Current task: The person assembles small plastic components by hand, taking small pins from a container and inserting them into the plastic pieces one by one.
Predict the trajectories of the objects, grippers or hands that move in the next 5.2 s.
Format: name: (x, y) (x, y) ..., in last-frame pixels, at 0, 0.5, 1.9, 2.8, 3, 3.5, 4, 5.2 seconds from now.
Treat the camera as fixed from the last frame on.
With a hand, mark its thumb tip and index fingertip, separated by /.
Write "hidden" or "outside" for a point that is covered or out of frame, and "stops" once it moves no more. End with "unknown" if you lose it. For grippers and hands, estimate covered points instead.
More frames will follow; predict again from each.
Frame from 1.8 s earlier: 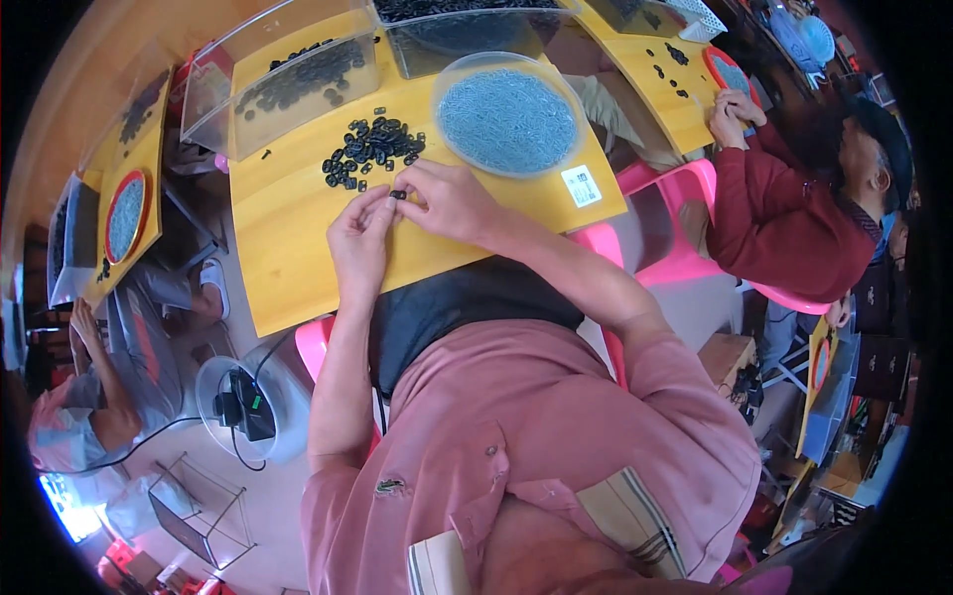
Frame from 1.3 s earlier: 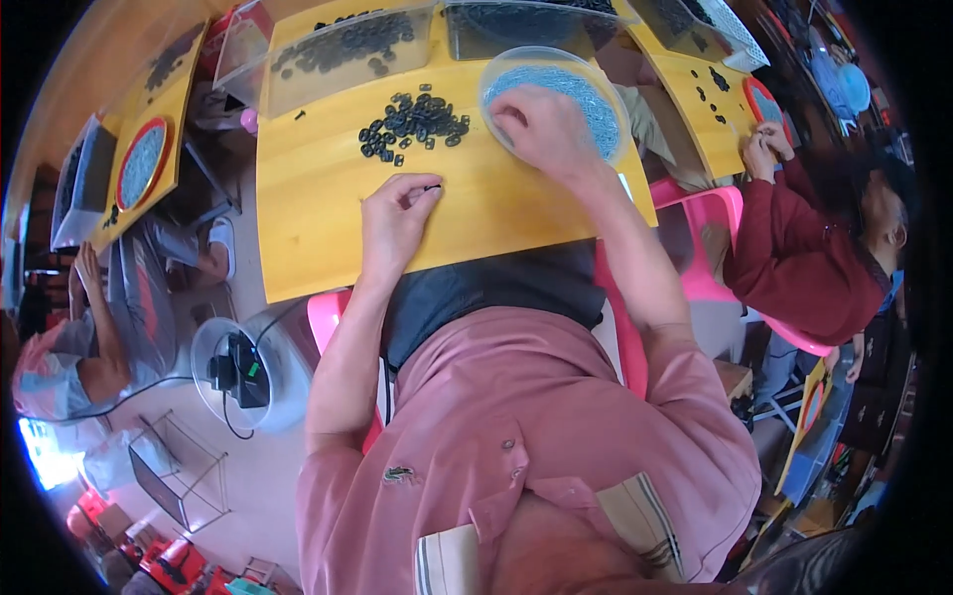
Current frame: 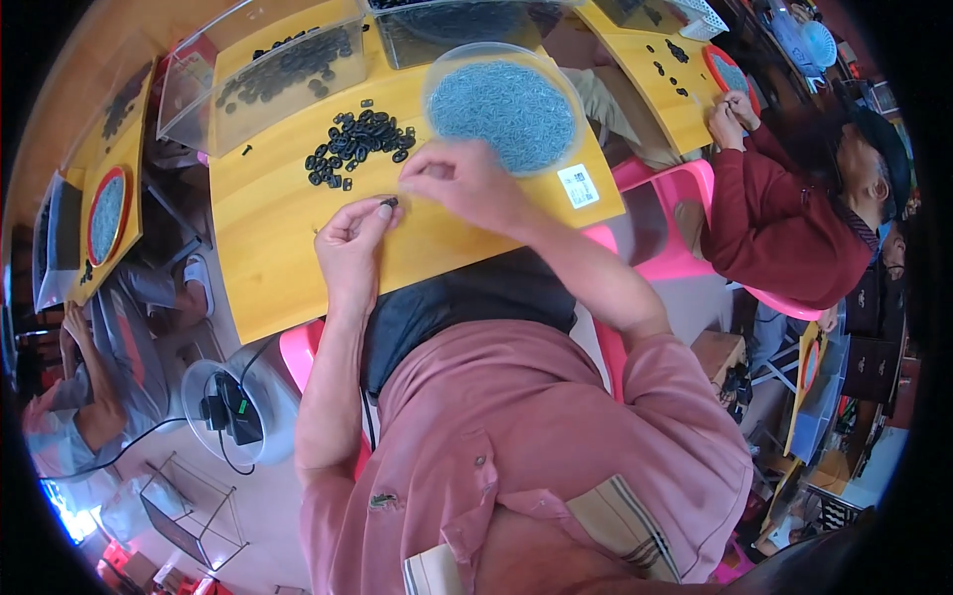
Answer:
black slotted plastic insert: (390, 201) (402, 209) (415, 207) (419, 208) (416, 207) (410, 203) (407, 195) (422, 199)
small metal pin: hidden hidden (466, 143) (419, 205) (416, 206) (413, 201) (410, 196) (425, 198)
left hand: (383, 209)/(384, 199) (398, 215)/(396, 211) (408, 214)/(408, 206) (416, 211)/(418, 208) (412, 210)/(415, 206) (404, 205)/(406, 200) (407, 205)/(406, 201) (365, 216)/(354, 210)
right hand: (414, 173)/(414, 170) (511, 122)/(505, 117) (474, 145)/(472, 143) (424, 200)/(425, 192) (421, 200)/(425, 193) (420, 201)/(424, 194) (419, 198)/(416, 194) (433, 200)/(432, 194)

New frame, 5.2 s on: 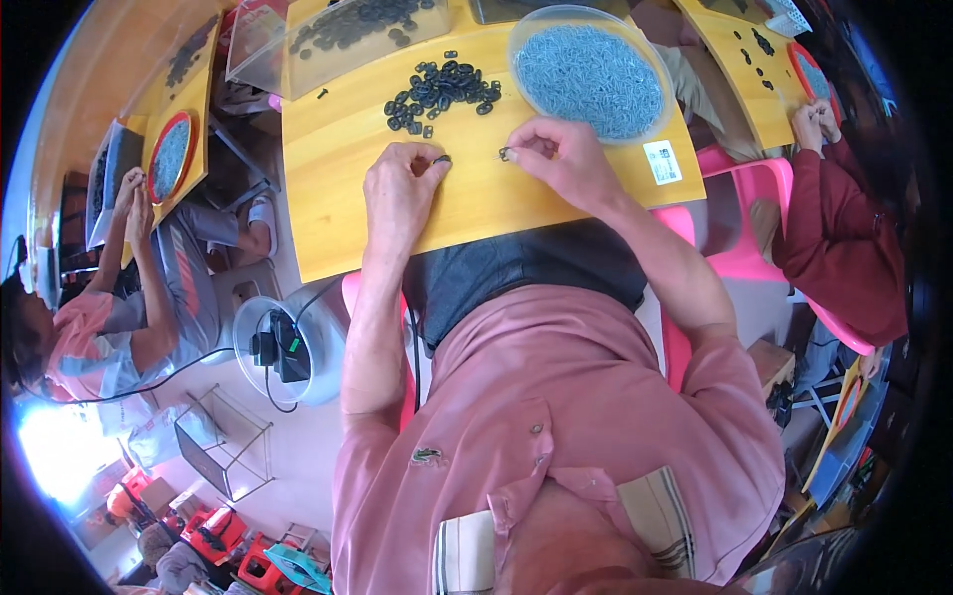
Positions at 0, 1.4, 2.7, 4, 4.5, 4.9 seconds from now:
black oval plastic shell: (442, 159) (474, 158) (485, 160) (491, 176) (498, 151) hidden
black slotted plastic insert: (505, 153) (500, 155) (493, 163) (495, 176) (501, 152) hidden
left hand: (443, 166)/(433, 159) (476, 167)/(471, 146) (484, 169)/(482, 151) (503, 186)/(497, 162) (497, 171)/(491, 148) (491, 168)/(491, 156)
right hand: (516, 155)/(515, 150) (510, 156)/(509, 154) (502, 161)/(502, 163) (505, 172)/(510, 181) (510, 147)/(515, 154) (393, 12)/outside

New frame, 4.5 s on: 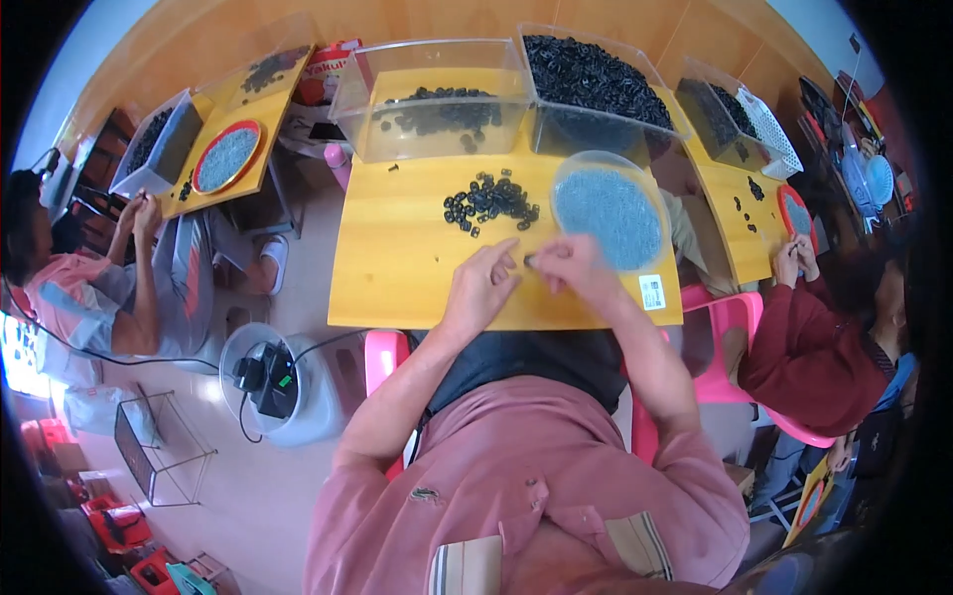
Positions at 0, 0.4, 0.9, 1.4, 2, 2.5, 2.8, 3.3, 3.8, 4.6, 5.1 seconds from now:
black slotted plastic insert: hidden hidden hidden hidden (501, 235) (503, 250) (505, 259) (500, 260) (504, 261) stops
left hand: (520, 277)/(520, 257) (516, 274)/(518, 264) (513, 272)/(514, 262) (513, 271)/(514, 262) (490, 252)/(488, 237) (489, 253)/(486, 240) (497, 262)/(497, 254) (499, 267)/(499, 256) stops
right hand: (539, 260)/(540, 266) (498, 132)/(495, 119) (515, 202)/(505, 194) (505, 220)/(504, 212) (514, 229)/(515, 226) (505, 243)/(507, 241) (512, 256)/(510, 255) (583, 216)/(582, 208) (607, 215)/(609, 207) (597, 209)/(597, 204) (601, 210)/(597, 200)

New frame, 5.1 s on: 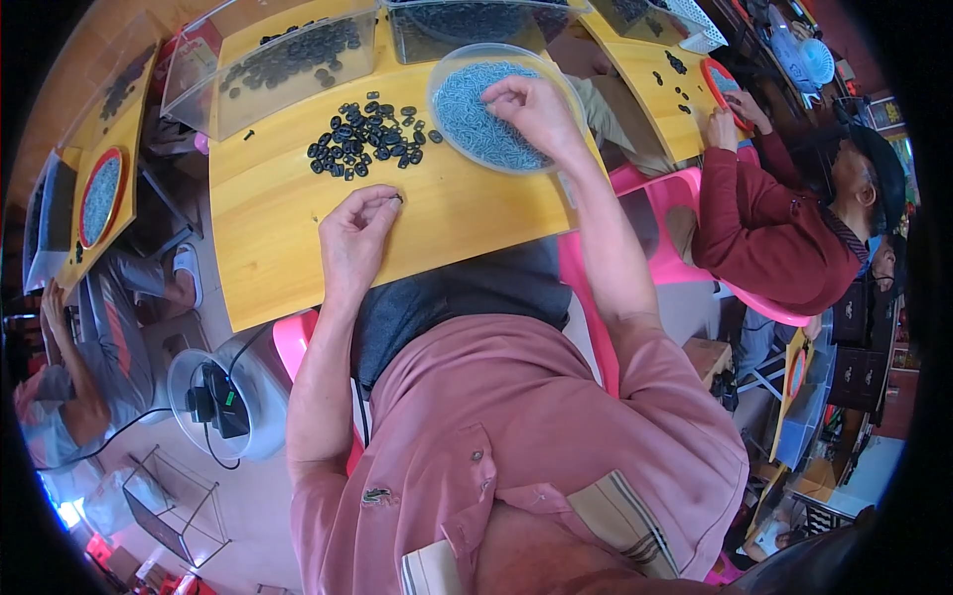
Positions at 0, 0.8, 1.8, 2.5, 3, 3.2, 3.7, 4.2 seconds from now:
small metal pin: (485, 106) (448, 128) (390, 184) (393, 185) (394, 187) (395, 189) (401, 178) (398, 188)
right hand: (496, 109)/(490, 100) (455, 133)/(447, 121) (397, 182)/(395, 173) (405, 180)/(400, 176) (402, 184)/(404, 182) (402, 184)/(405, 183) (410, 177)/(407, 172) (404, 185)/(407, 179)

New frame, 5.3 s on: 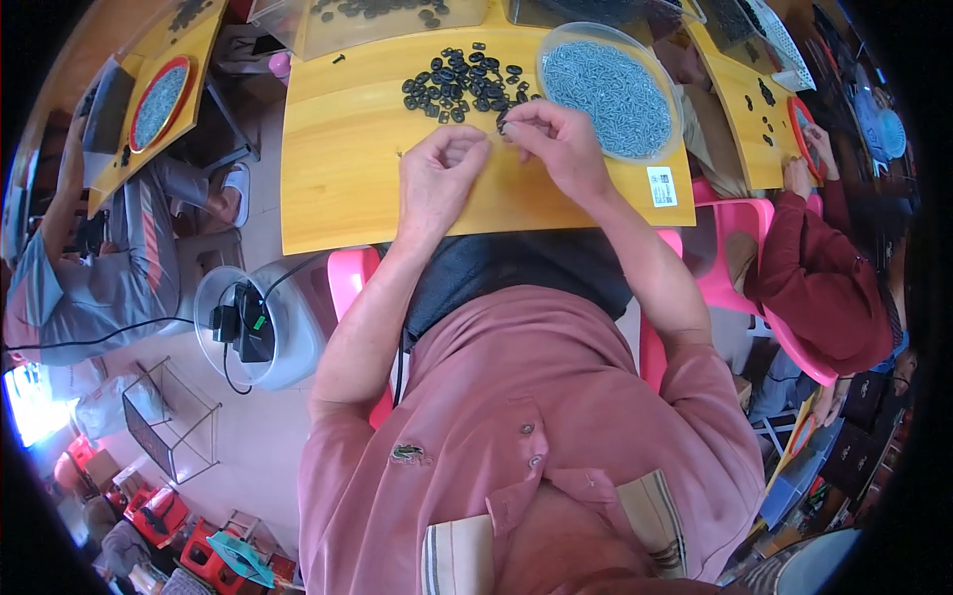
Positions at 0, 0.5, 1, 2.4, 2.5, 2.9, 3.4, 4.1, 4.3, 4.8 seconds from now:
black slotted plastic insert: (502, 126) (502, 122) (502, 123) (487, 142) (484, 144) (483, 147) (485, 150) (487, 154) (490, 163) (490, 169)
black oval plastic shell: hidden (455, 116) (454, 130) (469, 146) (471, 146) (473, 147) (479, 147) (484, 153) (487, 162) (486, 169)
left hand: (479, 145)/(476, 137) (460, 129)/(448, 110) (460, 137)/(446, 125) (465, 150)/(464, 135) (466, 151)/(465, 135) (466, 150)/(466, 136) (472, 152)/(470, 137) (496, 168)/(485, 140) (504, 175)/(494, 147) (502, 176)/(495, 154)
right hand: (509, 132)/(503, 127) (516, 124)/(513, 121) (515, 127)/(513, 124) (503, 145)/(500, 144) (499, 147)/(497, 144) (498, 146)/(490, 144) (502, 146)/(498, 148) (495, 151)/(497, 159) (498, 162)/(504, 171) (502, 166)/(506, 177)

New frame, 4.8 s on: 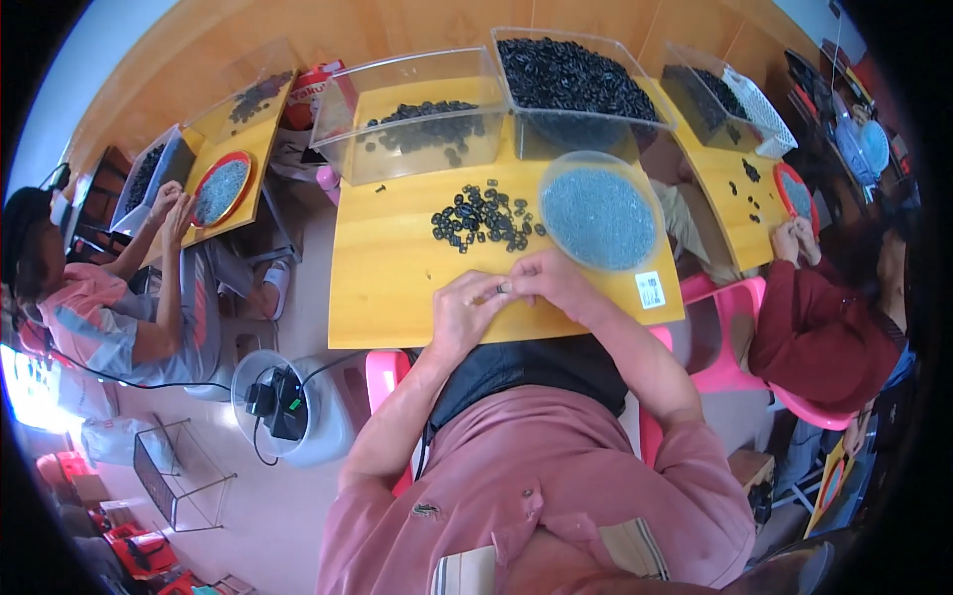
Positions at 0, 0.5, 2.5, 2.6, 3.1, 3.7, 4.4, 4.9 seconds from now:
small metal pin: hidden hidden hidden hidden hidden hidden (585, 216) (518, 260)
left hand: (511, 294)/(506, 277) (502, 279)/(500, 257) (482, 265)/(487, 260) (485, 265)/(490, 260) (490, 271)/(489, 260) stops
right hand: (511, 286)/(515, 295) (508, 174)/(508, 173) (500, 263)/(496, 263) (503, 261)/(499, 261) (575, 221)/(574, 215) (587, 228)/(586, 222) (586, 214)/(587, 212) (527, 259)/(528, 255)

